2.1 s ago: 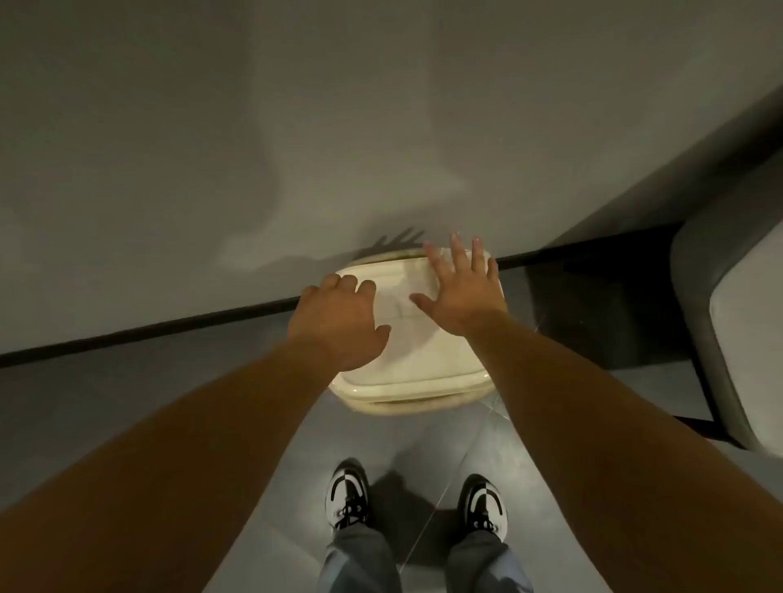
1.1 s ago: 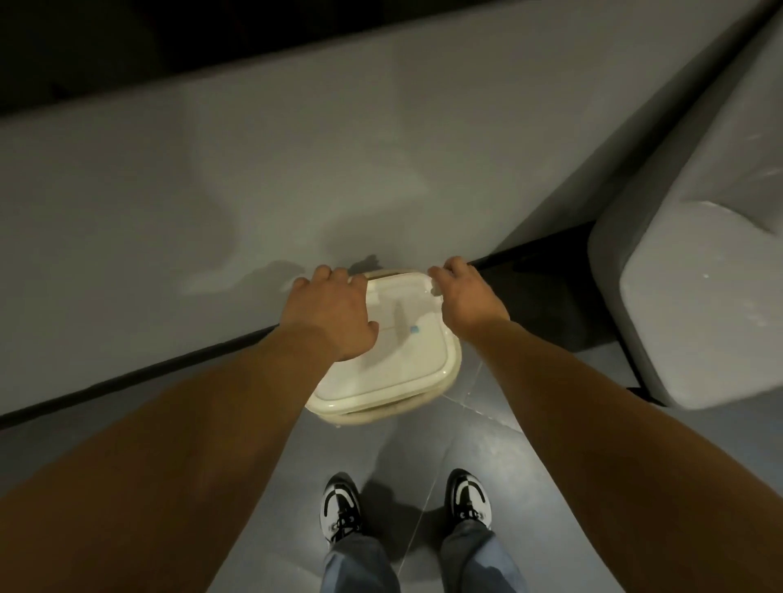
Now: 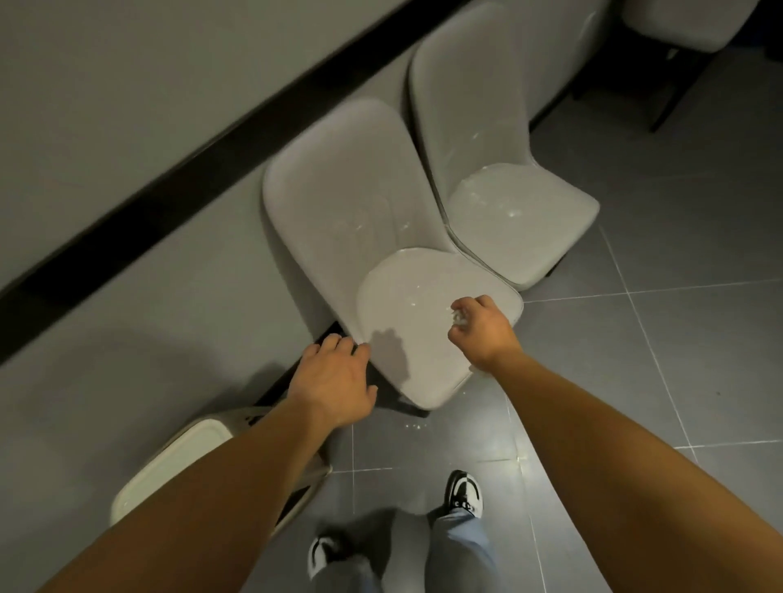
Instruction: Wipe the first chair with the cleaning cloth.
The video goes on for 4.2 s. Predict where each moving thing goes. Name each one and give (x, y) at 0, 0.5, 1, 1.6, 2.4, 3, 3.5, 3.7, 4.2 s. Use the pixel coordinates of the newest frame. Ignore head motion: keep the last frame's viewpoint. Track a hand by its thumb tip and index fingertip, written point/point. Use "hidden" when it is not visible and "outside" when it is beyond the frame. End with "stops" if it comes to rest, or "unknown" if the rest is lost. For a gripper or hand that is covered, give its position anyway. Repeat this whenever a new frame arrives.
white cleaning cloth: (461, 319) (465, 276) (442, 282) (429, 263) (399, 256) (436, 274) (430, 257) (467, 286) (471, 266)
left hand: (376, 381)/(364, 340) (380, 322)/(374, 300) (375, 311)/(367, 299) (389, 301)/(374, 284) (387, 300)/(370, 286) (388, 299)/(370, 286) (388, 300)/(370, 286) (389, 300)/(370, 285) (400, 309)/(383, 294)
right hand: (454, 328)/(455, 308) (458, 283)/(460, 269) (437, 285)/(439, 275) (419, 279)/(425, 260) (391, 270)/(388, 259) (436, 286)/(435, 278) (424, 267)/(423, 258) (464, 295)/(464, 290) (462, 286)/(466, 274)

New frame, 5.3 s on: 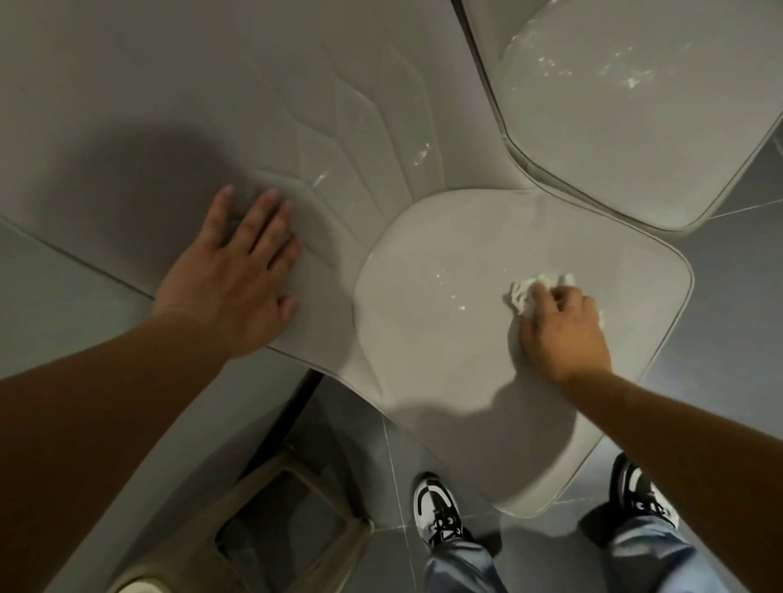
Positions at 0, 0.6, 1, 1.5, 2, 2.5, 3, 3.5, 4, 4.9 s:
white cleaning cloth: (542, 293) (466, 243) (452, 362) (420, 225) (390, 343) (404, 284) (466, 426) (418, 395) (534, 280) (591, 322)
left hand: (305, 296)/(305, 229) (306, 310)/(306, 232) (307, 310)/(306, 235) (310, 326)/(312, 238) (283, 342)/(315, 255) (280, 331)/(312, 265) (279, 344)/(314, 268) (316, 324)/(321, 271) (334, 327)/(334, 282) (459, 365)/(455, 310)
right hand: (527, 316)/(537, 292) (439, 257)/(442, 244) (457, 365)/(444, 355) (389, 246)/(397, 223) (381, 372)/(370, 370) (370, 330)/(367, 299) (479, 439)/(458, 435) (427, 446)/(409, 433) (545, 283)/(535, 291) (594, 343)/(589, 337)

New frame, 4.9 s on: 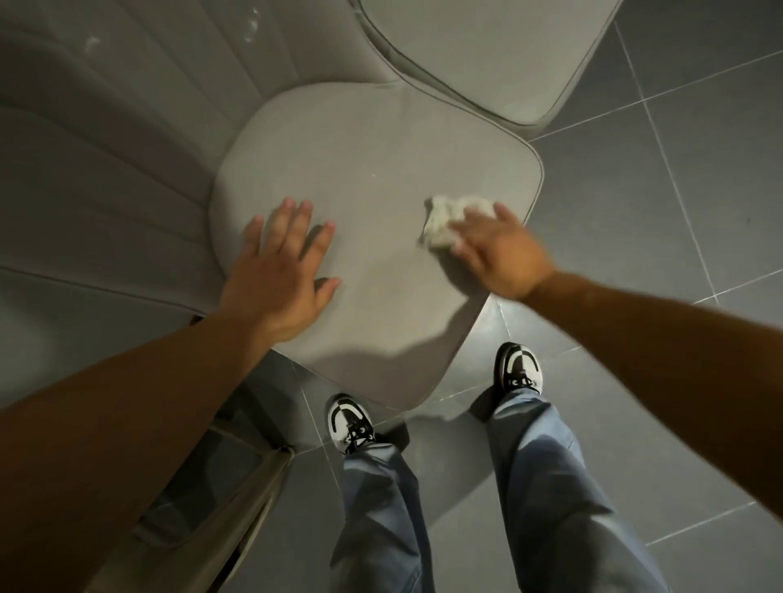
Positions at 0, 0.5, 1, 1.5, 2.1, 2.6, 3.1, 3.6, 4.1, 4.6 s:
white cleaning cloth: (455, 220) (427, 293) (187, 114) outside hidden hidden outside outside outside outside
left hand: (332, 280)/(322, 221) (285, 265)/(257, 205) outside unknown
right hand: (456, 239)/(456, 236) (454, 274)/(441, 299) (212, 105)/(186, 98) outside unknown

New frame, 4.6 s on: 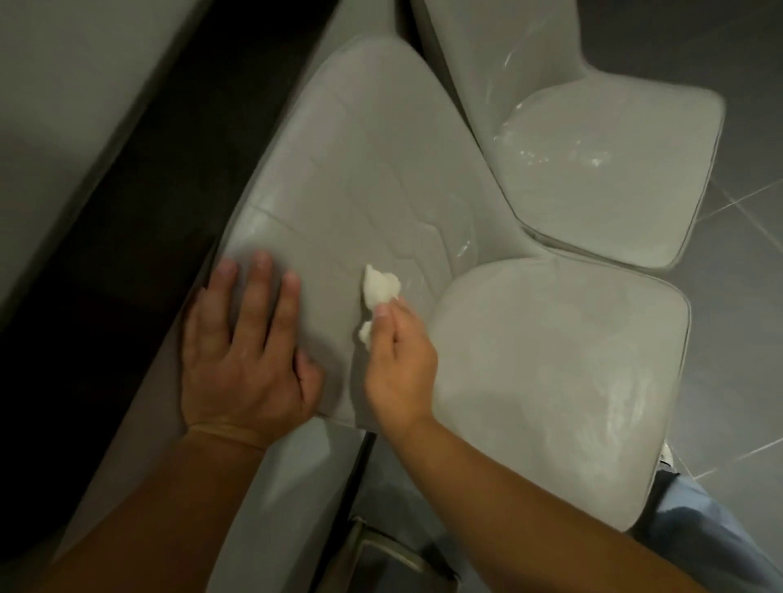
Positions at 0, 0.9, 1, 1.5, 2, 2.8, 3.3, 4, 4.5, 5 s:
white cleaning cloth: (379, 296) (425, 276) (432, 272) (441, 222) (431, 178) (428, 116) (471, 111) (533, 211) (649, 165) (631, 176)
left hand: (298, 333)/(277, 265) (363, 217)/(366, 139) (356, 112)/(349, 1) (397, 98)/(395, 28) (398, 90)/(389, 35) (379, 91)/(381, 30) (405, 85)/(375, 36) (406, 68)/(368, 46) unknown
right hand: (388, 309)/(373, 299) (422, 282)/(415, 283) (439, 278)/(425, 279) (418, 225)/(441, 223) (392, 187)/(438, 161) (396, 144)/(410, 106) (458, 111)/(453, 91) (553, 186)/(534, 205) (640, 160)/(639, 158) (645, 172)/(631, 185)

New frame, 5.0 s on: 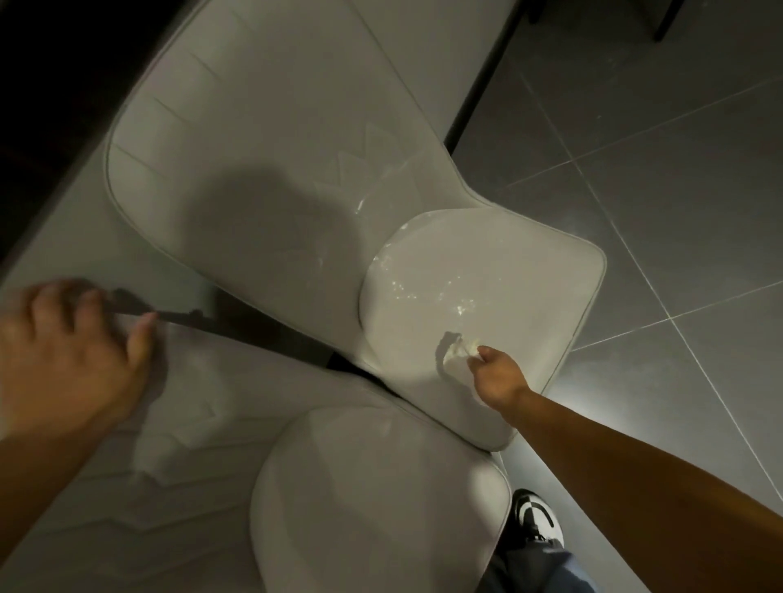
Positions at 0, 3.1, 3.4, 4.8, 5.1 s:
white cleaning cloth: (462, 356) (398, 248) (384, 284) (441, 243) (453, 260)
right hand: (472, 358)/(465, 363) (401, 237)/(411, 238) (389, 310)/(384, 287) (448, 227)/(453, 230) (452, 285)/(453, 272)

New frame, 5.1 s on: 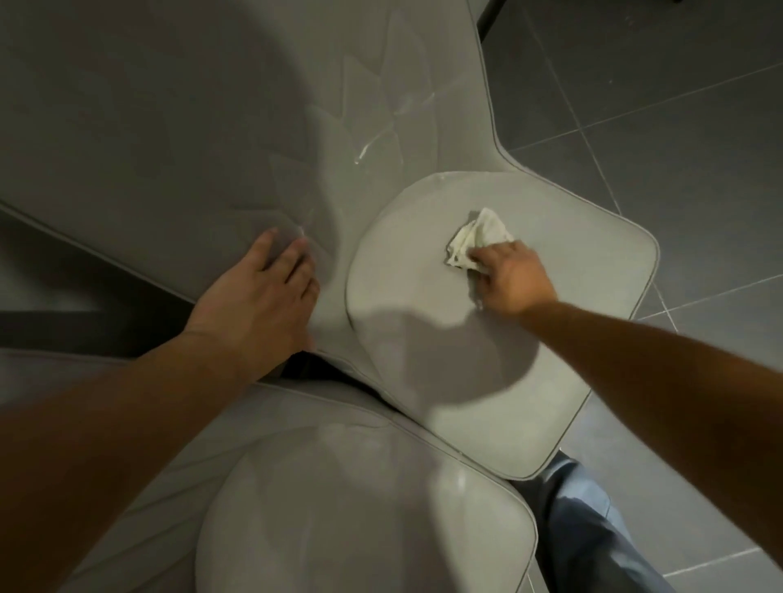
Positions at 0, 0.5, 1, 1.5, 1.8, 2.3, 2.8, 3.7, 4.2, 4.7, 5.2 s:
white cleaning cloth: (480, 241) (475, 323) (450, 319) (459, 240) (399, 294) (505, 242) (439, 244) (582, 230) (571, 227) (596, 221) (589, 217)
left hand: (316, 337)/(317, 267) (299, 325)/(317, 274) (320, 332)/(317, 274) (324, 331)/(319, 276) (322, 330)/(317, 278) (322, 332)/(321, 273) (397, 311)/(377, 264) (415, 295)/(375, 271) (419, 298)/(376, 270) stops
right hand: (479, 275)/(477, 257) (496, 311)/(484, 292) (446, 347)/(441, 337) (465, 243)/(458, 242) (397, 324)/(391, 310) (518, 214)/(510, 231) (426, 275)/(415, 263) (568, 250)/(568, 228) (552, 259)/(552, 233) (582, 257)/(578, 233) (590, 234)/(577, 221)

